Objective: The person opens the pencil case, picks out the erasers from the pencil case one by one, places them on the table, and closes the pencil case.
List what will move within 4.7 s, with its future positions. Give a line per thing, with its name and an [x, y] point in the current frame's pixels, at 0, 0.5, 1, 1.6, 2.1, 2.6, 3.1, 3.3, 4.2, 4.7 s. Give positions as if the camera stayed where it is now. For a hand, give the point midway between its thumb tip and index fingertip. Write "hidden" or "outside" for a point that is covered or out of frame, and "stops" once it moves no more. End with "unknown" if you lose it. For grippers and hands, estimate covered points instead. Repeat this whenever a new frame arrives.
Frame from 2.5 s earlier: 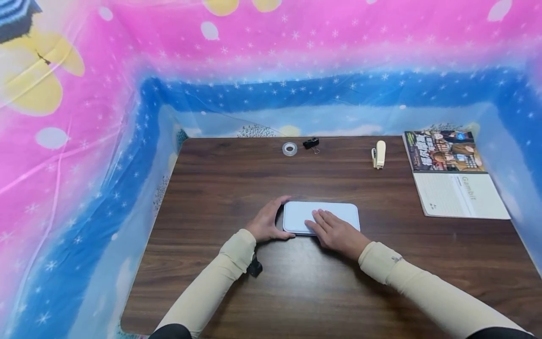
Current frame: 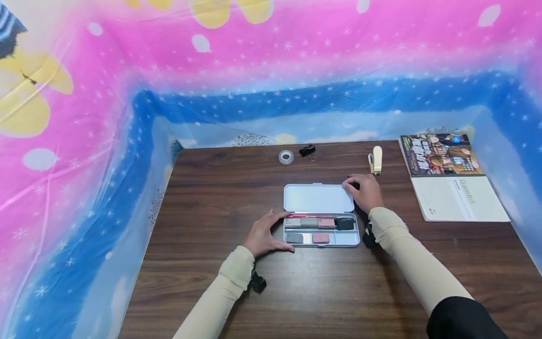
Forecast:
black eraser: [345, 224] [345, 224] [344, 224] [342, 224] [363, 209] [370, 194] stops
right hand: [336, 184] [338, 181] [342, 220] [338, 221] [357, 207] [363, 191] [361, 190] [361, 190] [326, 219] [321, 221]

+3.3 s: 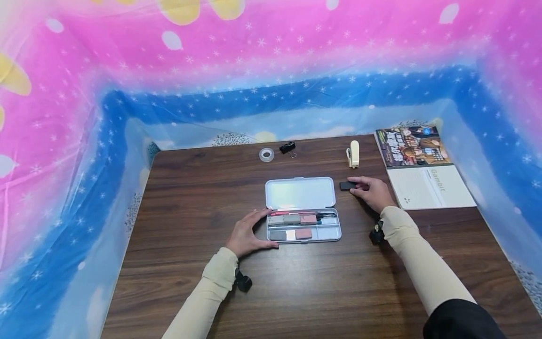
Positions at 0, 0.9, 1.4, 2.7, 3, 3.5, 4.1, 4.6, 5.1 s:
pink eraser: [308, 218] [308, 218] [308, 219] [367, 184] stops
gray-green eraser: [291, 218] [291, 218] [291, 218] [291, 218] [291, 218] [291, 218] [291, 218] [293, 217] [334, 198]
right hand: [341, 184] [308, 214] [303, 216] [359, 183] [359, 183] [323, 192] [288, 215] [289, 215] [330, 197]

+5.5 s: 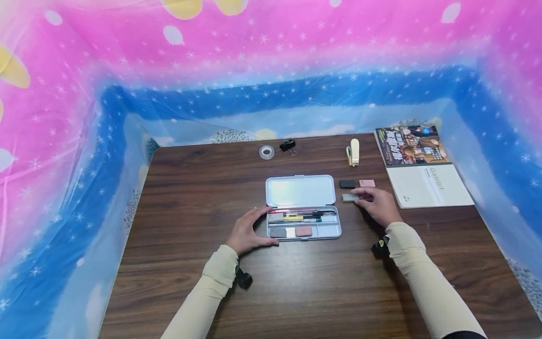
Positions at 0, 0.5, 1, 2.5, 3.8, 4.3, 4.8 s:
light gray eraser: [276, 218] [276, 218] [276, 218] [276, 218] [369, 195] stops
right hand: [345, 195] [344, 195] [324, 193] [273, 217] [365, 194] [363, 190] [312, 220]

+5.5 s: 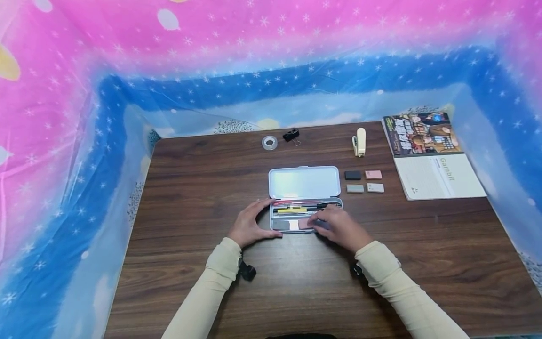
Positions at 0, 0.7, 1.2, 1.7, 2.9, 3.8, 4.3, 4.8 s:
dusty pink eraser: [307, 223] [346, 200] [354, 200] stops
dark gray eraser: [281, 224] [281, 224] [281, 224] [281, 224] [281, 224] [282, 223] [351, 196] [381, 199]
right hand: [305, 223] [344, 202] [351, 199] [351, 197] [280, 223] [281, 222] [350, 198] [377, 200]

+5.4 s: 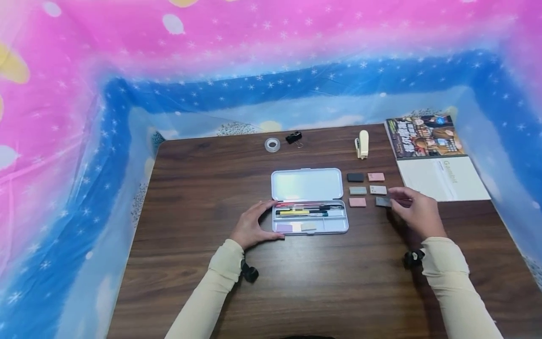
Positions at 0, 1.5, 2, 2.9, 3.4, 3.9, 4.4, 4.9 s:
white eraser: [308, 226] [312, 221] [379, 210] [386, 214] stops
right hand: [377, 196] [310, 218] [374, 209] [381, 211] [346, 210] [284, 224] [281, 223] [279, 222]

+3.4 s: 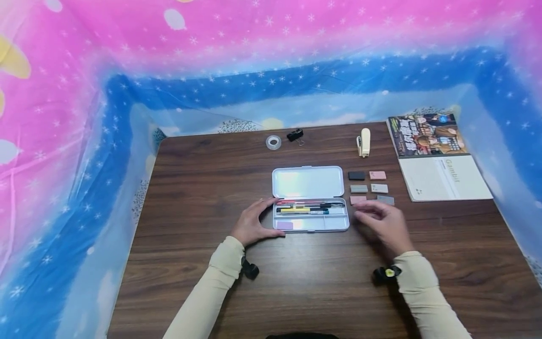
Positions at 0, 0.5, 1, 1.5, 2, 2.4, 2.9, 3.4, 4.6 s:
purple eraser: [285, 225] [285, 225] [285, 225] [283, 224] [285, 223] [310, 210] [360, 213] stops
right hand: [347, 208] [285, 222] [282, 221] [280, 220] [282, 221] [309, 210] [357, 212] [355, 212] [335, 166]

